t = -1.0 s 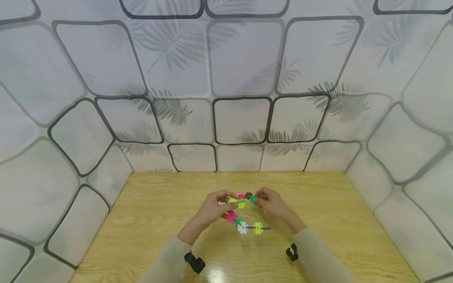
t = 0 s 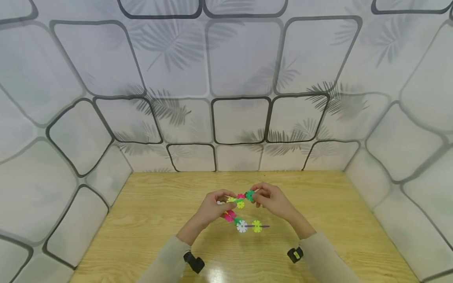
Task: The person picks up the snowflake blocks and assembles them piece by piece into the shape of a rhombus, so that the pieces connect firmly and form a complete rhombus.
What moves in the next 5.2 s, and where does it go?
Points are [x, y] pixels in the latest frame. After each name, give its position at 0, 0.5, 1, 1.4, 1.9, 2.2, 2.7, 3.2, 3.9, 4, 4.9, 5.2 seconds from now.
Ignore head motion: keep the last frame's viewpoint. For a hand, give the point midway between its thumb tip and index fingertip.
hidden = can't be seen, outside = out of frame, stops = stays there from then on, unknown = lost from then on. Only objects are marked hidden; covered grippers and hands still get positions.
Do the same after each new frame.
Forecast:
green snowflake block: [250, 196] [249, 196] [247, 197] [247, 197] [247, 198] [247, 198] [246, 197] [246, 198] [243, 200] [243, 200] [239, 202] [237, 201]
right hand: [251, 194] [251, 194] [248, 195] [248, 195] [248, 197] [247, 197] [247, 196] [247, 196] [245, 197] [244, 198] [243, 199] [248, 193]

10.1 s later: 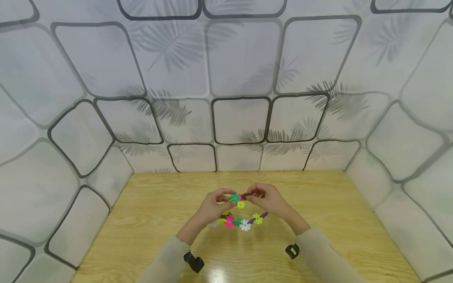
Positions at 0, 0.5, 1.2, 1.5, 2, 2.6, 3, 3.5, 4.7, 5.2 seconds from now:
green snowflake block: [234, 198] [235, 198] [235, 200] [234, 201] [233, 202] [229, 202] stops
brown snowflake block: [245, 196] [243, 196] [242, 198] [240, 199] [240, 200] [236, 201] stops

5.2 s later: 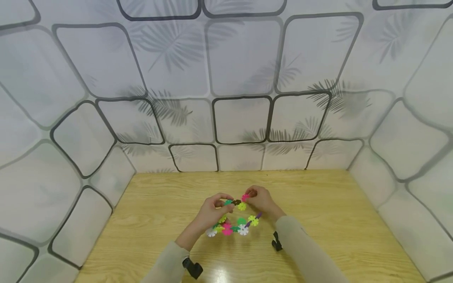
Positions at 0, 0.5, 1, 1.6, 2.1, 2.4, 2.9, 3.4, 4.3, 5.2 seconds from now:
green snowflake block: [229, 202] [227, 201] [228, 200] [227, 199] [228, 198] [229, 198] [229, 200] [227, 202] [222, 205] [218, 205]
brown snowflake block: [236, 202] [236, 201] [236, 199] [235, 198] [236, 197] [237, 198] [236, 199] [234, 200] [229, 202] [225, 203]
pink snowflake block: [246, 197] [249, 198] [249, 194] [245, 194] [243, 197] [244, 197] [242, 197] [240, 198] [237, 201] [233, 201]

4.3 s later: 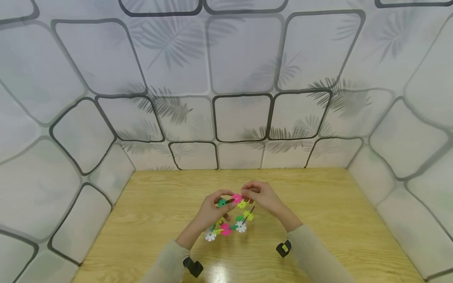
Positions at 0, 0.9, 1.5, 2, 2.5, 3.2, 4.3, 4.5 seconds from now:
yellow snowflake block: [242, 204] [242, 204] [242, 204] [242, 204] [241, 204] [243, 204] [244, 194] [244, 193]
right hand: [241, 191] [244, 197] [243, 202] [242, 203] [242, 204] [245, 204] [246, 193] [246, 193]

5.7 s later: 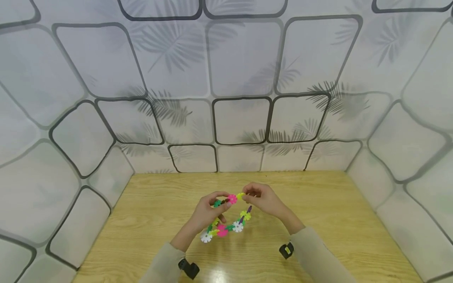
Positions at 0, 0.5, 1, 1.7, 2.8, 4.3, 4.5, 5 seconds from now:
multicolored snowflake block chain: [224, 223] [226, 223] [228, 224] [233, 227] [230, 226] [224, 222] stops
pink snowflake block: [232, 199] [233, 198] [234, 198] [232, 201] [224, 198] [216, 196] stops
yellow snowflake block: [241, 196] [240, 195] [241, 194] [237, 195] [229, 193] [221, 191] stops
left hand: [231, 200] [232, 199] [233, 199] [236, 202] [230, 196] [222, 193] stops
right hand: [242, 196] [241, 196] [241, 196] [237, 195] [244, 191] [242, 219] stops

